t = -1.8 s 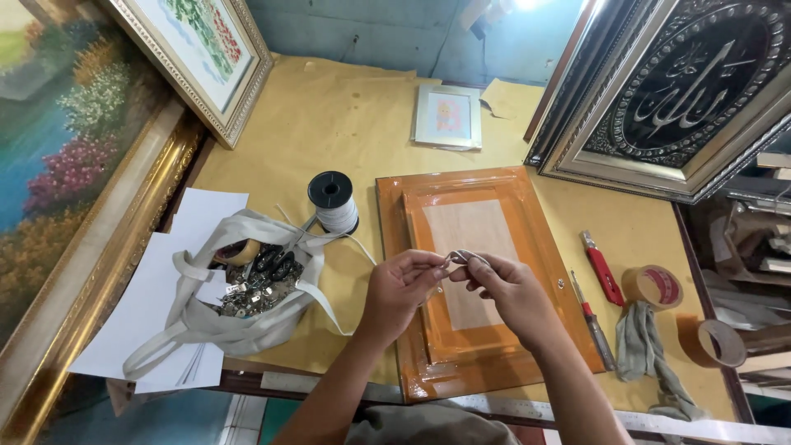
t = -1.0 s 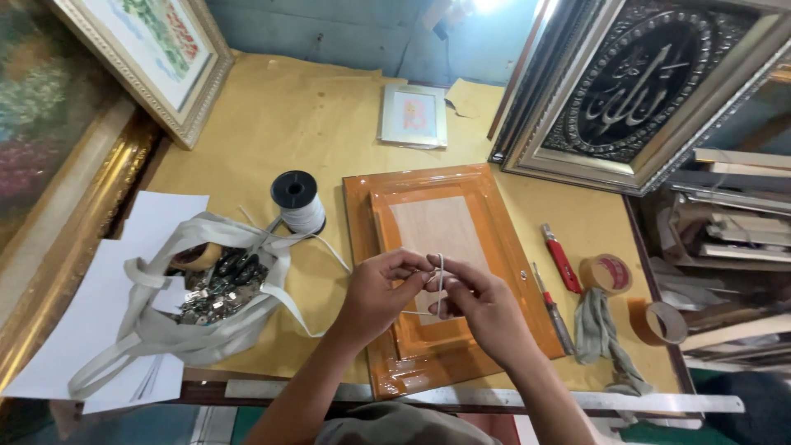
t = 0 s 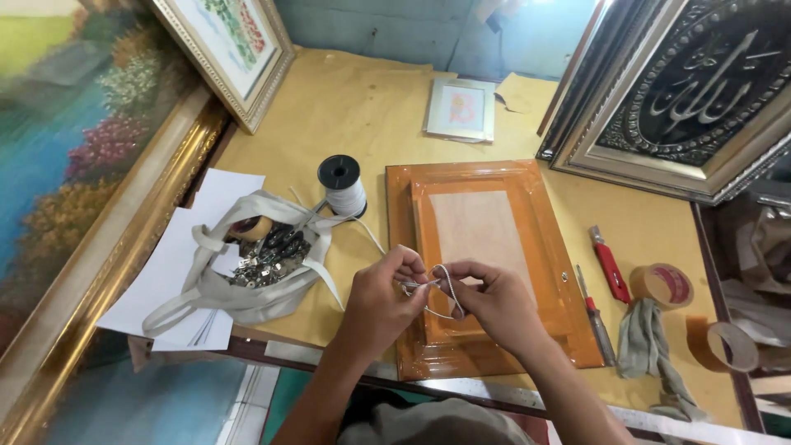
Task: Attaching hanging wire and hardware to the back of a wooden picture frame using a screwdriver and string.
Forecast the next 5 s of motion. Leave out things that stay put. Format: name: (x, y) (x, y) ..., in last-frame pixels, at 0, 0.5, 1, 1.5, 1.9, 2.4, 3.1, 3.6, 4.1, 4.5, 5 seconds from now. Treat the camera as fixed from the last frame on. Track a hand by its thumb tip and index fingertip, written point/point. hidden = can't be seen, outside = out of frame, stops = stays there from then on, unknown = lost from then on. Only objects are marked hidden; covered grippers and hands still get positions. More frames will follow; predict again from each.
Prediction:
white hanging string: (441, 287) (433, 286) (495, 214) (476, 254) (444, 259) (537, 264) (502, 310) (540, 306) (536, 306) (527, 312) (516, 313)
left hand: (426, 288)/(423, 273) (435, 292)/(429, 279) (423, 258)/(417, 265) (413, 256)/(416, 266) (377, 246)/(380, 255) (545, 271)/(537, 280) (557, 281)/(559, 278) (543, 287)/(542, 287) (546, 284)/(545, 283) (545, 280)/(543, 277) (540, 275)/(539, 276)
right hand: (444, 282)/(440, 274) (452, 286)/(442, 273) (587, 185)/(601, 177) (564, 221)/(577, 221) (513, 250)/(523, 244) (550, 258)/(562, 242) (596, 297)/(588, 300) (586, 294)/(587, 289) (579, 295)/(582, 289) (560, 297)/(570, 290) (566, 293)/(570, 282)

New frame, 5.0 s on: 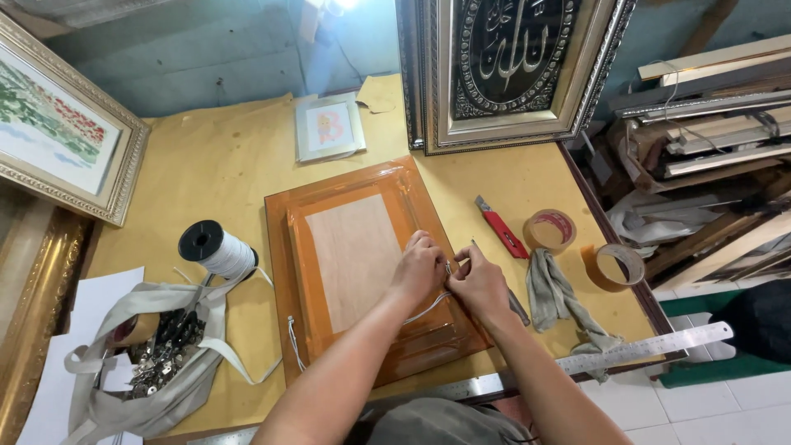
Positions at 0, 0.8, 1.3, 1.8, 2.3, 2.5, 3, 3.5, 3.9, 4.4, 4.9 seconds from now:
white hanging string: (424, 311) (424, 313) (421, 316) (420, 316) (396, 311) (398, 309) (393, 316) (392, 300) (406, 338) (393, 347) (397, 333)
left hand: (441, 264)/(440, 265) (440, 266)/(440, 266) (442, 266)/(440, 267) (440, 258)/(445, 266) (444, 248)/(459, 244) (446, 271)/(448, 254) (384, 331)/(381, 332) (379, 301)/(372, 309) (404, 350)/(395, 356) (446, 250)/(446, 245) (447, 266)/(447, 264)
right hand: (453, 279)/(457, 265) (451, 271)/(455, 274) (450, 271)/(452, 274) (445, 270)/(452, 270) (448, 244)/(449, 243) (469, 238)/(464, 236) (440, 250)/(433, 248) (449, 249)/(443, 247) (449, 250)/(444, 247) (437, 287)/(439, 279) (460, 275)/(464, 264)

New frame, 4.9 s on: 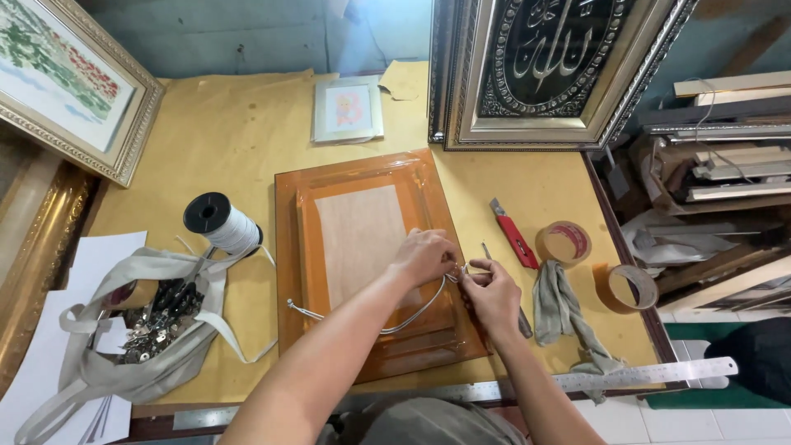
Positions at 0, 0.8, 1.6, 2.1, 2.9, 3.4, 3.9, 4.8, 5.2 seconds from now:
white hanging string: (395, 329) (397, 329) (396, 330) (396, 332) (394, 326) (397, 325) (396, 324) (349, 317) (388, 326)
right hand: (467, 278)/(472, 267) (464, 276)/(469, 264) (455, 270)/(470, 261) (454, 267)/(458, 260) (468, 264)/(467, 256) (470, 265)/(473, 255) (466, 265)/(477, 252) (464, 265)/(476, 255) (455, 264)/(460, 255)

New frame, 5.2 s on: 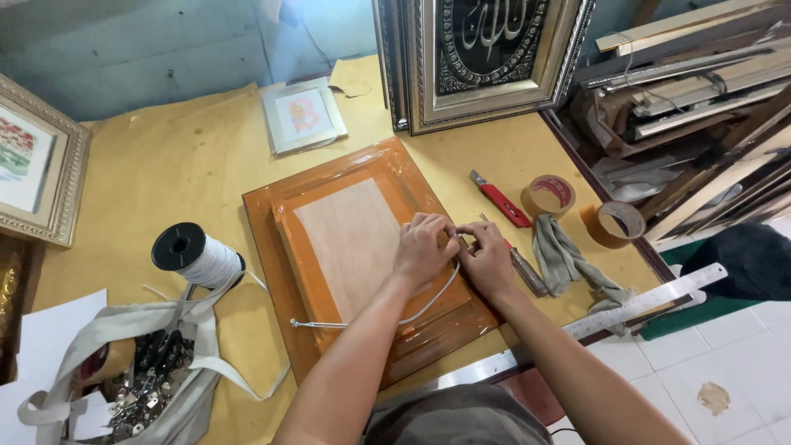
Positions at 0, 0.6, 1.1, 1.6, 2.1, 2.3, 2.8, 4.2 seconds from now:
white hanging string: (404, 320) (359, 328) (381, 323) (376, 329) (384, 348) (385, 349) (380, 302) (388, 286)
left hand: (456, 240)/(450, 239) (440, 283)/(433, 267) (440, 310)/(431, 303) (447, 354)/(429, 334) (456, 357)/(436, 356) (453, 356)/(439, 361) (454, 274)/(446, 275) (457, 239)/(444, 227)
right hand: (456, 240)/(458, 231) (459, 241)/(457, 238) (454, 243)/(451, 245) (457, 242)/(455, 246) (463, 240)/(460, 241) (463, 238)/(461, 242) (460, 237)/(459, 240) (474, 244)/(463, 215)

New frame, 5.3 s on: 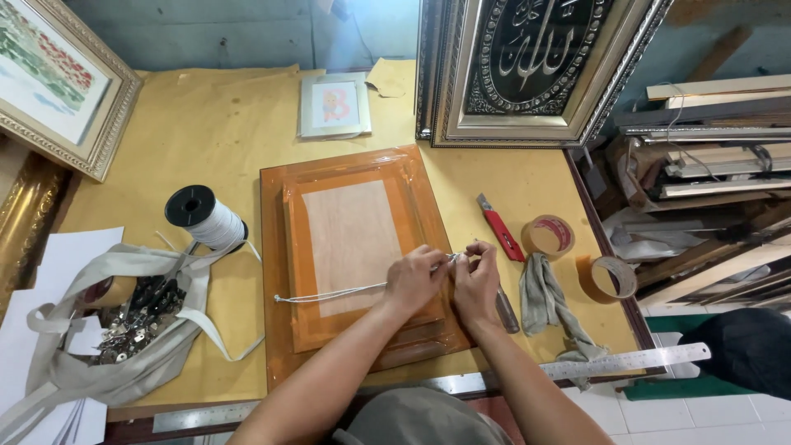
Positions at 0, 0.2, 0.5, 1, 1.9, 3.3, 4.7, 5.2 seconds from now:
white hanging string: (365, 289) (362, 290) (361, 287) (364, 290) (382, 292) stops
brown packing tape roll: (607, 278) (607, 278) (607, 278) (607, 278) (591, 281) (311, 277) (353, 263) (354, 272)
left hand: (448, 266)/(447, 266) (448, 277)/(440, 279) (453, 284)/(444, 289) (454, 286)/(445, 292) (506, 298)/(508, 293) (292, 316)/(304, 293) (341, 299)/(353, 281) (333, 305)/(347, 285)
right hand: (463, 257)/(470, 249) (458, 250)/(463, 244) (449, 236)/(452, 231) (458, 239)/(468, 225) (602, 301)/(611, 285) (320, 305)/(323, 252) (363, 283)/(380, 222) (380, 281)/(380, 253)

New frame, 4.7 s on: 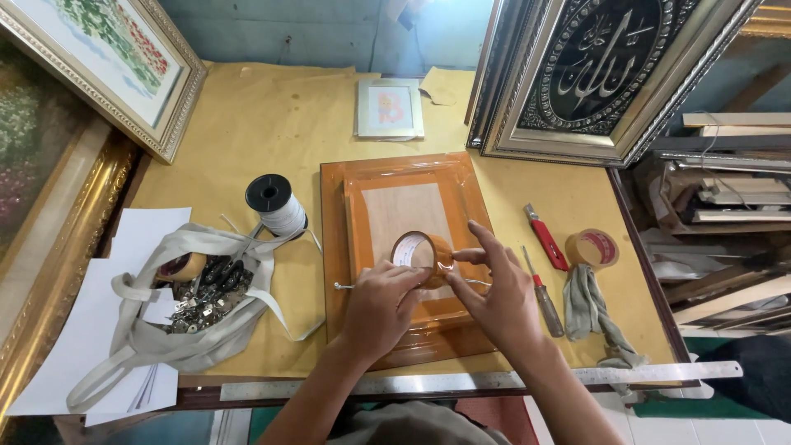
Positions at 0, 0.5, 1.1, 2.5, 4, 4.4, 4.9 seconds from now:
brown packing tape roll: (423, 258) (420, 268) (443, 302) (374, 284) (406, 295) (449, 287) (636, 297)
red utility knife: (546, 240) (546, 240) (546, 240) (448, 253) (456, 272) (501, 258) (646, 288)
small piece of brown tape: hidden hidden hidden hidden hidden (446, 230) (538, 250)
left hand: (423, 289)/(434, 274) (416, 294)/(429, 277) (455, 321)/(456, 266) (387, 291)/(380, 245) (410, 296)/(426, 248) (451, 274)/(449, 225) (540, 285)/(540, 239)
right hand: (451, 276)/(473, 221) (459, 275)/(463, 250) (480, 278)/(480, 254) (445, 264)/(430, 252) (449, 278)/(450, 269) (477, 276)/(483, 271) (619, 307)/(643, 282)

